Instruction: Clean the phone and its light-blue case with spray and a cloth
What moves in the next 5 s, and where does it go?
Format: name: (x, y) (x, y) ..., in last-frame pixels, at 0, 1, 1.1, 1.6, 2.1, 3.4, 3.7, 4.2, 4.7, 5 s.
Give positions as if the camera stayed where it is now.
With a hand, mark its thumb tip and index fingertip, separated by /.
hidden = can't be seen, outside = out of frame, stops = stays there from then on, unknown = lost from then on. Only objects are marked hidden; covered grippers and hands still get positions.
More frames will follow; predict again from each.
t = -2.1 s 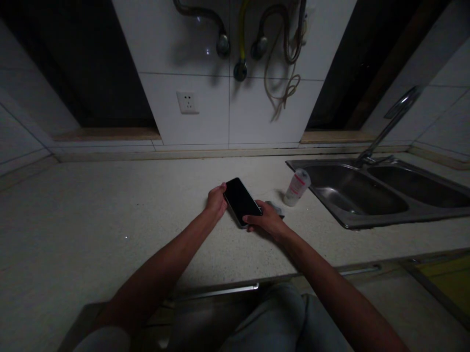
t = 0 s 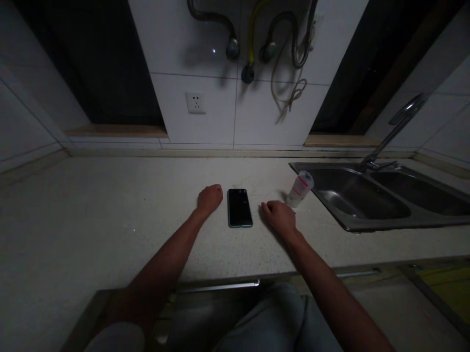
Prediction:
white smartphone with black screen: (239, 207) (239, 207) (239, 207) (238, 208) (236, 205) (234, 199) stops
light-blue phone case: (239, 208) (239, 208) (239, 208) (238, 209) (235, 206) (234, 200) stops
left hand: (219, 192)/(222, 196) (227, 193)/(226, 195) (229, 193)/(229, 196) (234, 197)/(229, 198) (239, 197)/(239, 199) (227, 178)/(240, 187) (223, 176)/(242, 187) stops
right hand: (263, 204)/(266, 212) (251, 210)/(253, 213) (247, 211)/(249, 213) (248, 208)/(248, 213) (244, 211)/(245, 217) (248, 209)/(244, 203) (248, 209)/(244, 213) (248, 209)/(248, 220) (248, 209)/(247, 218) (250, 207)/(247, 216)

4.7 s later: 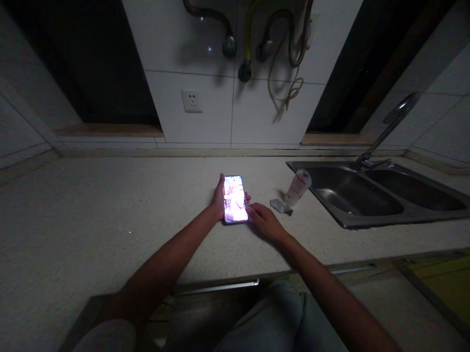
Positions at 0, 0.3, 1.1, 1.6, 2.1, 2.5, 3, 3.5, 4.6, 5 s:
white smartphone with black screen: (235, 198) (236, 199) (244, 196) (241, 196) (239, 194) (240, 195) (242, 193) (242, 195) (247, 192) (249, 191)
light-blue phone case: (235, 199) (236, 200) (244, 198) (241, 197) (240, 195) (240, 196) (243, 194) (243, 196) (250, 192) (254, 192)
left hand: (221, 176)/(243, 188) (223, 177)/(244, 186) (242, 188)/(246, 193) (233, 184)/(242, 190) (232, 183)/(245, 191) (230, 179)/(244, 194) (232, 177)/(242, 190) (236, 178)/(241, 196) (255, 208)/(245, 183) (258, 209)/(245, 184)
right hand: (247, 208)/(246, 217) (249, 207)/(246, 215) (259, 197)/(255, 206) (256, 200)/(250, 202) (255, 201)/(248, 200) (250, 209)/(244, 207) (256, 205)/(248, 202) (251, 214)/(249, 209) (253, 210)/(252, 207) (253, 213)/(248, 201)

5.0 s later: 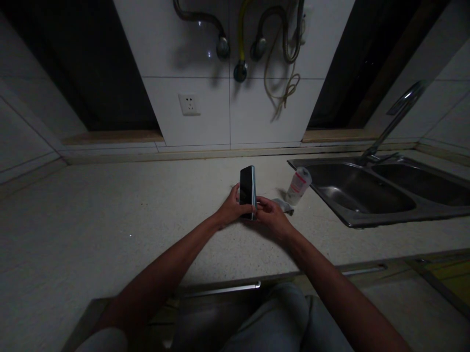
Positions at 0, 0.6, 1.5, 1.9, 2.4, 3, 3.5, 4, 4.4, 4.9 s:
white smartphone with black screen: (247, 192) (242, 192) (235, 193) (237, 195) (239, 197) (241, 200) (238, 201) (227, 184) (226, 193) (225, 193)
light-blue phone case: (251, 192) (244, 189) (236, 189) (240, 191) (241, 193) (243, 195) (256, 193) (265, 194) (253, 199) (250, 202)
left hand: (256, 209)/(243, 184) (252, 215)/(247, 190) (241, 205)/(242, 195) (243, 208)/(246, 199) (244, 212)/(248, 202) (244, 213)/(249, 204) (240, 213)/(247, 200) (236, 191)/(226, 187) (234, 200)/(221, 191) (233, 199)/(219, 190)
right hand: (250, 213)/(245, 201) (251, 219)/(243, 203) (246, 213)/(240, 206) (246, 217)/(242, 204) (249, 219)/(242, 209) (253, 217)/(247, 206) (265, 205)/(259, 202) (270, 201)/(267, 198) (262, 204)/(263, 198) (259, 210)/(257, 201)

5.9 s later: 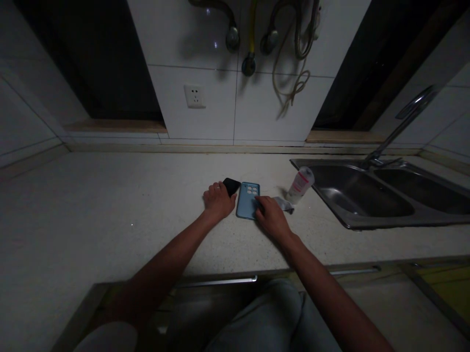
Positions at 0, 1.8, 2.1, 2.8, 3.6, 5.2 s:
clear spray bottle with pink label: (300, 186) (300, 185) (294, 187) (275, 194) (275, 198) (328, 195)
small gray cloth: (284, 204) (284, 204) (284, 204) hidden hidden (295, 204)
left hand: (234, 194)/(222, 183) (249, 198)/(245, 189) (255, 202)/(254, 191) (256, 195)/(258, 193) (256, 198)/(259, 193) (290, 203)/(292, 203)
right hand: (258, 210)/(253, 199) (289, 189)/(301, 184) unknown

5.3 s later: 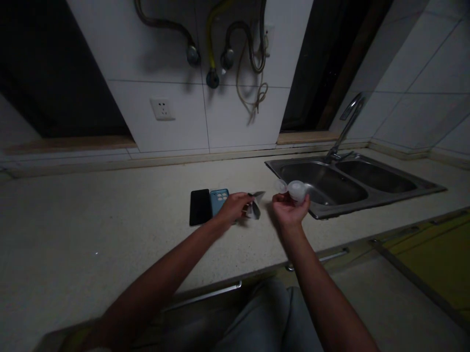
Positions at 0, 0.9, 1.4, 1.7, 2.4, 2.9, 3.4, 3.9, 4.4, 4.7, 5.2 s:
clear spray bottle with pink label: (294, 192) (284, 191) (280, 191) (273, 193) (255, 204) (254, 203) (259, 205) (266, 196) (267, 196) (257, 204) (259, 201)
small gray cloth: (254, 203) (228, 199) (225, 204) (232, 210) (233, 216) (233, 213) (234, 211) (233, 209) (233, 213) stops
left hand: (252, 198)/(255, 203) (228, 195)/(223, 198) (224, 194)/(224, 196) (224, 198)/(229, 198) (234, 205)/(240, 199) (232, 201)/(238, 195) (231, 202)/(237, 195) (226, 199)/(231, 198) (230, 200)/(238, 199) (230, 201)/(235, 201) (233, 202)/(238, 203)

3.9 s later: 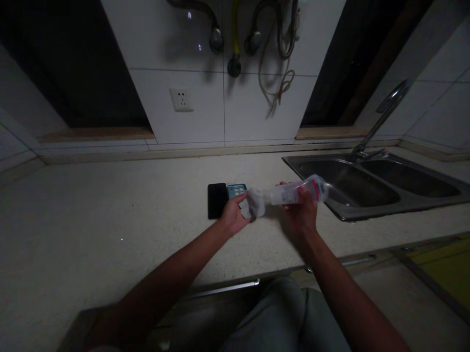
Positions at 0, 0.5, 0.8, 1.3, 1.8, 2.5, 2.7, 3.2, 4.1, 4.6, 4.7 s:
clear spray bottle with pink label: (294, 193) (294, 193) (283, 200) (284, 198) (301, 192) (296, 188) stops
small gray cloth: (253, 204) (254, 208) (253, 210) (256, 210) (256, 205) (249, 199) (250, 203) (249, 187) (252, 189) stops
left hand: (247, 194)/(252, 193) (251, 195)/(260, 194) (251, 196)/(257, 196) (254, 196)/(260, 198) (251, 192)/(256, 194) (257, 192)/(254, 195) (258, 193)/(256, 199) (240, 185)/(242, 187) (242, 199)/(237, 188) (231, 181)/(243, 188) (230, 183)/(245, 189)
right hand: (300, 186)/(295, 185) (306, 185)/(299, 186) (273, 198)/(277, 191) (275, 194)/(276, 190) (293, 188)/(299, 191) (271, 198)/(271, 193) (257, 199)/(254, 192) (254, 185)/(255, 191) (253, 192)/(252, 196) (249, 189)/(250, 195) (254, 183)/(254, 190)

